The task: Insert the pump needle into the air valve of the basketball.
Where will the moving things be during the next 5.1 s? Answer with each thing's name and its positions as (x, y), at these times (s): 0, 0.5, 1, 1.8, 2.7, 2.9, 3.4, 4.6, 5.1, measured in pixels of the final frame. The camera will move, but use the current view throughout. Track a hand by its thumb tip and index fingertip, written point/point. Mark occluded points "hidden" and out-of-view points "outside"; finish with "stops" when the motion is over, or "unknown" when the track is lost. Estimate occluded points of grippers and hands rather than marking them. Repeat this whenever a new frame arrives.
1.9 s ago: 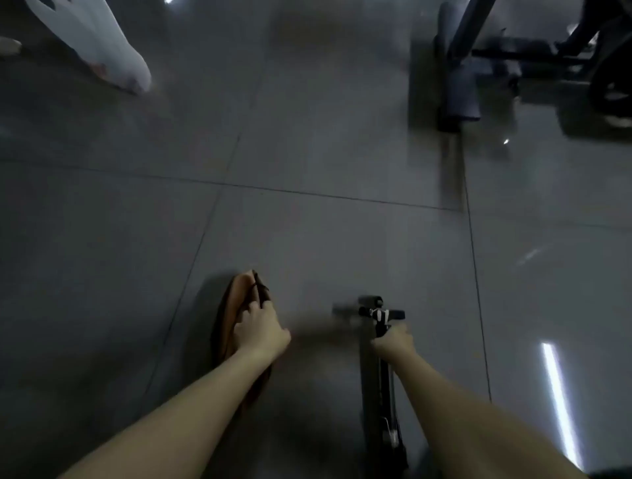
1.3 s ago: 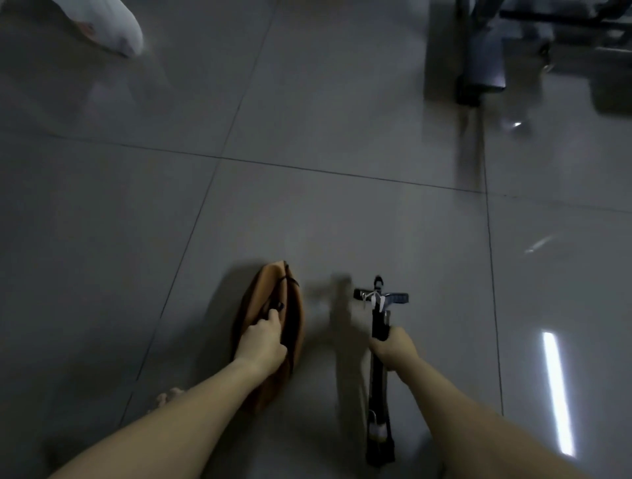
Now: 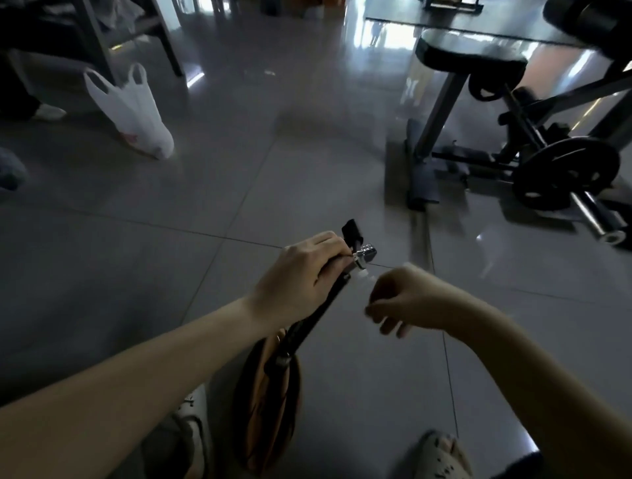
deflated orange basketball: (268, 397) (268, 397) (268, 397) (268, 397) (268, 397) (268, 397) (268, 397) (282, 376) (276, 359)
black hand pump with hose: (318, 304) (340, 281) (350, 275) (342, 275) (386, 300) (379, 308) (358, 311) (373, 373) (371, 408)
thin metal inflation needle: hidden hidden hidden hidden (387, 249) (385, 253) hidden (376, 318) (375, 340)
left hand: (346, 256)/(346, 262) (348, 261)/(353, 262) (352, 261)/(364, 254) (339, 249)/(336, 257) (337, 244)/(341, 254) (348, 260)/(363, 258) (364, 265)/(363, 269) (301, 387)/(281, 383) (267, 352)/(261, 355)
right hand: (367, 311)/(369, 310) (361, 259)/(355, 258) (366, 259)/(362, 258) (383, 252)/(379, 261) (392, 259)/(379, 261) (389, 261)/(378, 264) (379, 257)/(363, 259) (382, 324)/(375, 326) (380, 346)/(373, 351)

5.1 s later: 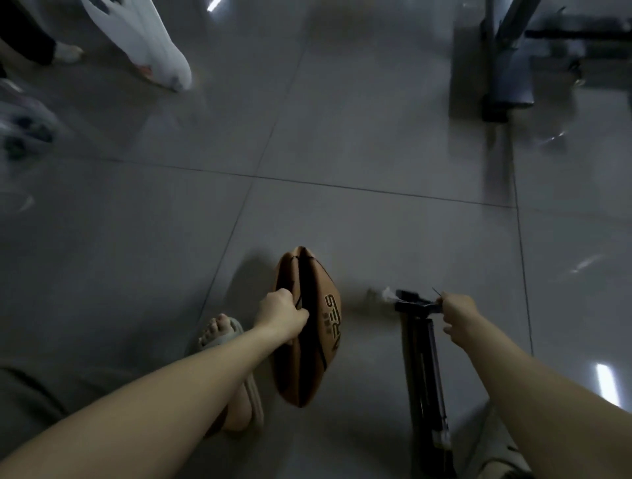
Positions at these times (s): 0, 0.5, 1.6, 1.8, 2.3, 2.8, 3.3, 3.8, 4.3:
deflated orange basketball: (307, 326) (309, 275) (369, 261) (348, 269) (347, 195) (407, 255) (413, 217) (400, 219) (357, 239)
thin metal inflation needle: (437, 292) (373, 214) hidden hidden (445, 202) (488, 177) (514, 188) (511, 173) hidden
left hand: (302, 307)/(295, 312) (307, 249)/(292, 262) (344, 197)/(290, 165) (321, 222)/(314, 194) (314, 225)/(320, 201) (398, 305)/(407, 311) (349, 249)/(428, 199) (313, 187)/(361, 172) (371, 206)/(343, 236)
right hand: (443, 299)/(434, 305) (379, 199)/(370, 228) (427, 212)/(410, 241) (393, 256)/(386, 272) (459, 202)/(424, 220) (505, 176)/(469, 201) (521, 190)/(479, 214) (525, 175)/(498, 203) (456, 215)/(433, 228)

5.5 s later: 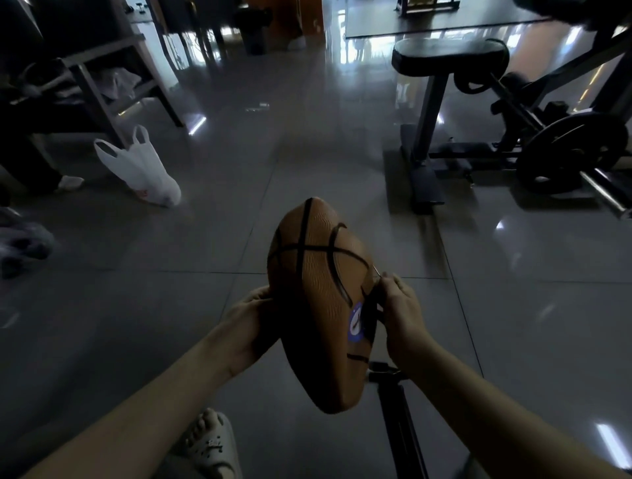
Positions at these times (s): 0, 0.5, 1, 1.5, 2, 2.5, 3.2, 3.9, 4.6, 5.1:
deflated orange basketball: (323, 301) (328, 318) (331, 330) (292, 320) (299, 315) (311, 336) (315, 315) (323, 291) (302, 321) (313, 301)
right hand: (382, 276)/(367, 289) (381, 282)/(363, 292) (389, 304)/(376, 313) (374, 291)/(359, 293) (330, 304)/(334, 330) (342, 289)/(351, 324) (384, 272)/(362, 314) (355, 296)/(357, 321) (343, 304)/(349, 336) (338, 290)/(337, 302)

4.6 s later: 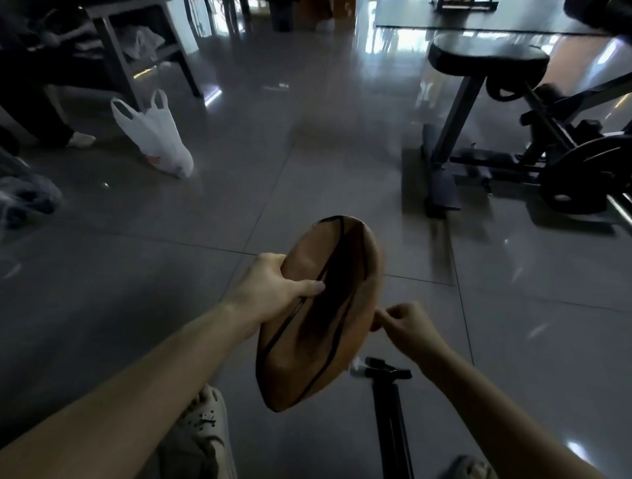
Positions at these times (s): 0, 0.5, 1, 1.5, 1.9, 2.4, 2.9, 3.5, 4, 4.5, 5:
deflated orange basketball: (321, 311) (334, 292) (318, 290) (303, 282) (322, 265) (340, 313) (329, 345) (331, 340) (324, 347) (332, 374) (329, 377)
thin metal inflation needle: hidden hidden hidden hidden hidden hidden hidden hidden hidden (384, 284) (375, 294)
left hand: (325, 287)/(314, 283) (320, 262)/(315, 273) (310, 270)/(306, 263) (300, 264)/(289, 269) (314, 260)/(295, 276) (321, 274)/(294, 213) (330, 296)/(290, 303) (342, 300)/(338, 264) (342, 292)/(331, 285) (349, 309)/(336, 312) (352, 314)/(331, 323)
right hand: (362, 299)/(363, 331) (361, 284)/(357, 297) (353, 270)/(349, 306) (367, 303)/(340, 295) (373, 290)/(366, 295) (371, 283)/(371, 305) (371, 337)/(383, 328) (387, 296)/(387, 317) (415, 268)/(381, 266) (387, 275)/(383, 275) (379, 282)/(367, 285)

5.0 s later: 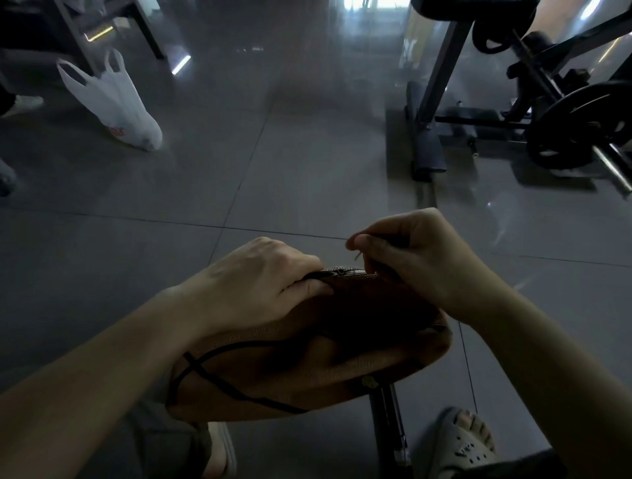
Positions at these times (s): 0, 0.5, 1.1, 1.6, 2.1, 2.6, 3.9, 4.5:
deflated orange basketball: (311, 346) (310, 361) (309, 365) (301, 364) (294, 375) (288, 384) (277, 395) (291, 368)
thin metal inflation needle: (357, 255) (342, 271) (342, 279) (339, 281) (333, 299) (334, 306) (324, 324) (329, 310)
left hand: (333, 278)/(312, 289) (334, 286)/(310, 298) (332, 291)/(306, 303) (325, 293)/(296, 304) (321, 304)/(302, 316) (325, 317)/(321, 312) (331, 340)/(315, 343) (324, 323)/(318, 324)
right hand: (361, 240)/(348, 245) (341, 243)/(336, 257) (334, 261)/(331, 262) (345, 266)/(335, 267) (333, 284)/(336, 291) (336, 292)/(331, 296) (324, 310)/(335, 325) (338, 293)/(332, 303)

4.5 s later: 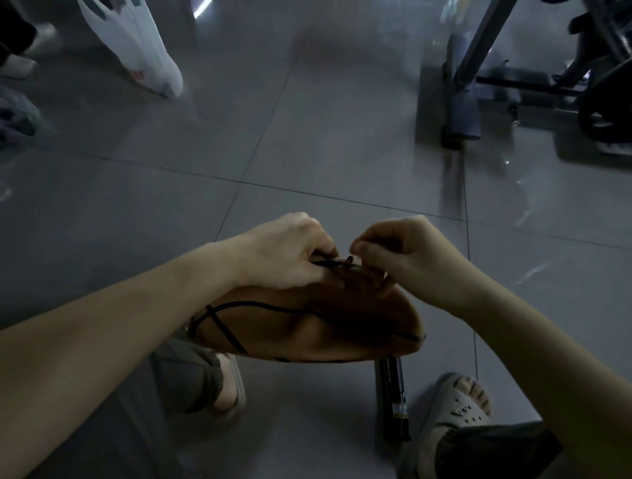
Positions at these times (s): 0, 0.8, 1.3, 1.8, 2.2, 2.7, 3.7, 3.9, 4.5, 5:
deflated orange basketball: (306, 312) (291, 314) (287, 340) (287, 337) (293, 346) (296, 356) (316, 347) (314, 348) (291, 351) (299, 342)
black hand pump with hose: (392, 380) (392, 380) (392, 360) (382, 352) (369, 306) (391, 321) (382, 380) (379, 376) (371, 364) (373, 368)
thin metal inflation needle: (350, 260) (332, 260) (301, 294) (298, 295) (298, 305) (304, 323) hidden hidden (288, 310) (295, 303)
left hand: (342, 273)/(335, 274) (330, 276)/(301, 273) (298, 306)/(285, 306) (298, 305)/(288, 303) (295, 315)/(285, 297) (308, 331)/(290, 292) (319, 313)/(300, 302) (311, 314)/(299, 310) (289, 314)/(289, 306) (297, 303)/(276, 292)
right hand: (361, 243)/(352, 253) (366, 220)/(366, 232) (380, 334)/(392, 326) (368, 332)/(372, 331) (362, 312)/(361, 304) (389, 342)/(386, 326) (389, 345)/(399, 358) (377, 327)/(384, 334) (342, 291)/(326, 299) (316, 310)/(312, 311)

